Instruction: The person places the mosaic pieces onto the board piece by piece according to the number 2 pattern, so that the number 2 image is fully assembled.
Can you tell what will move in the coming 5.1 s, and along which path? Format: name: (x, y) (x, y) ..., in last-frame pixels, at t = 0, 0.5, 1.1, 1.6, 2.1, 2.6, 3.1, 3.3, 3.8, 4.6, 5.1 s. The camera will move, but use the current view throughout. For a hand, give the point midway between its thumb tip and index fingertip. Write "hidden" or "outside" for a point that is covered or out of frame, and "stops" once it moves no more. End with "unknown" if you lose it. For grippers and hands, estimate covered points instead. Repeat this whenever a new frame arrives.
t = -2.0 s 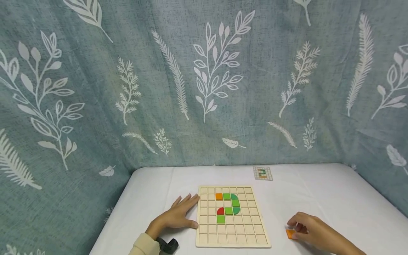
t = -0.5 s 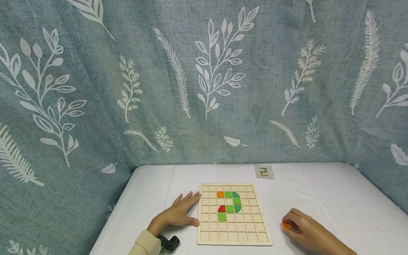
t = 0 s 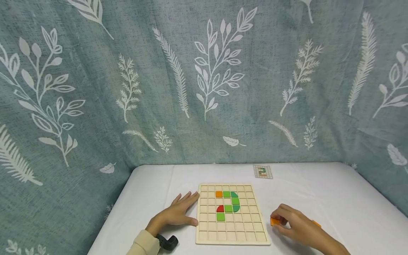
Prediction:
orange square mosaic tile: (275, 222) (251, 213) (227, 216) (224, 222) (221, 224) stops
right hand: (274, 219) (252, 213) (228, 214) (224, 220) (223, 222) (222, 224) (223, 224) (223, 224) (233, 218) (297, 216) (313, 221)

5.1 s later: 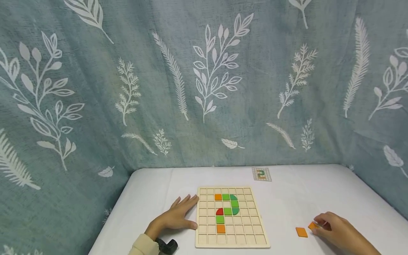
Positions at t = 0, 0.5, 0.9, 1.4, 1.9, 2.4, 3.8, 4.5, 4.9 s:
orange square mosaic tile: (314, 227) (315, 228) (312, 224) (284, 217) (255, 211) (236, 218) (230, 228) stops
right hand: (312, 222) (312, 225) (308, 221) (282, 216) (255, 212) (237, 217) (231, 227) (235, 222) (249, 216)

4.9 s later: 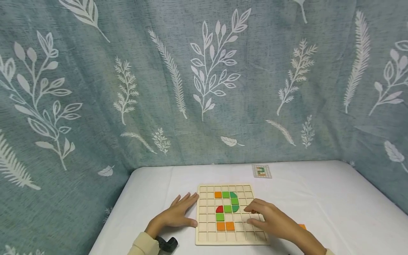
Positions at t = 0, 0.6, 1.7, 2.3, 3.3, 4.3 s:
orange square mosaic tile: (302, 227) hidden (300, 227) (293, 220) (248, 215) (239, 226)
right hand: (249, 214) (285, 213) (298, 226) (290, 218) (249, 214) (240, 224)

